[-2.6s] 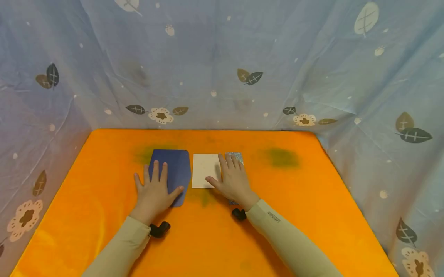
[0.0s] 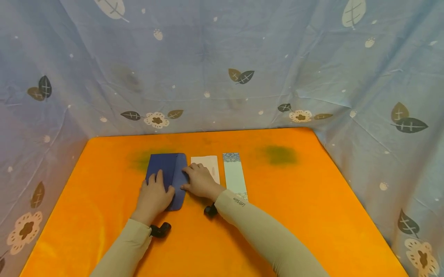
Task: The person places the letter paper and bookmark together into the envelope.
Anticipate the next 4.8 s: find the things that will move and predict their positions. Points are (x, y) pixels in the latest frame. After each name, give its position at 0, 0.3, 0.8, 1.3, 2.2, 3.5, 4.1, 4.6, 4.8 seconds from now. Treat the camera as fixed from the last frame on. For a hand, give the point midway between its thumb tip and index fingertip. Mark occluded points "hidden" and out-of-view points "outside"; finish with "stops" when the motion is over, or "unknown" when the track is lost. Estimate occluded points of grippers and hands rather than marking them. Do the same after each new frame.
right hand: (181, 179) (179, 180) (174, 179) (172, 176) (172, 177) (209, 159) stops

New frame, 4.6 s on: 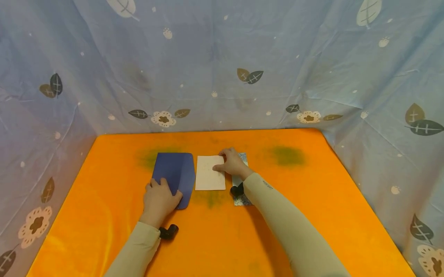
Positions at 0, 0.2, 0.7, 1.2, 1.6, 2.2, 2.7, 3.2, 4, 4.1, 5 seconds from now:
white folded letter paper: (210, 173) (210, 173) (210, 173) (211, 173) (209, 170) (197, 174) (194, 176) (191, 176) (189, 175) stops
right hand: (216, 162) (217, 161) (216, 161) (221, 157) (222, 155) (210, 157) (204, 161) (201, 161) (198, 171) (196, 172) (193, 175)

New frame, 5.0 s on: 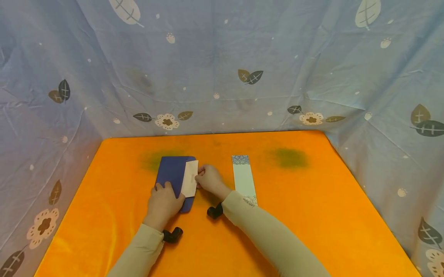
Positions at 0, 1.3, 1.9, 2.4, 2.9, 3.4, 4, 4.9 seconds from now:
right hand: (196, 177) (188, 177) (188, 179) (185, 181) stops

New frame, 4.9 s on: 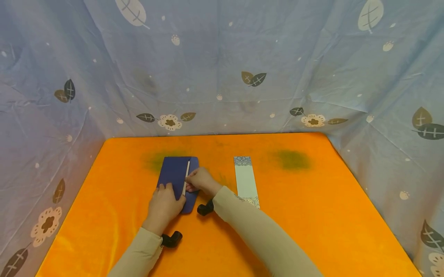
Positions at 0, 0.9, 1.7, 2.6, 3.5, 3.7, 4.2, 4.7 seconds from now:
right hand: (185, 182) (224, 165) (247, 164) (251, 170) (251, 174) (251, 174) (251, 173) (249, 166)

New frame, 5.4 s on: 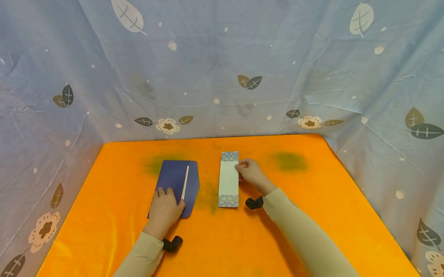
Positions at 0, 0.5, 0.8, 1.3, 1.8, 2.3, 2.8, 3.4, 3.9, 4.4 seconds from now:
pale green bookmark with patterned ends: (229, 178) (219, 173) (214, 169) (212, 167) (208, 169) (199, 177) (196, 182) (193, 184) (192, 187) (191, 186)
right hand: (237, 165) (230, 161) (227, 159) (225, 161) (221, 163) (212, 169) (207, 173) (206, 168) (203, 170) (200, 171)

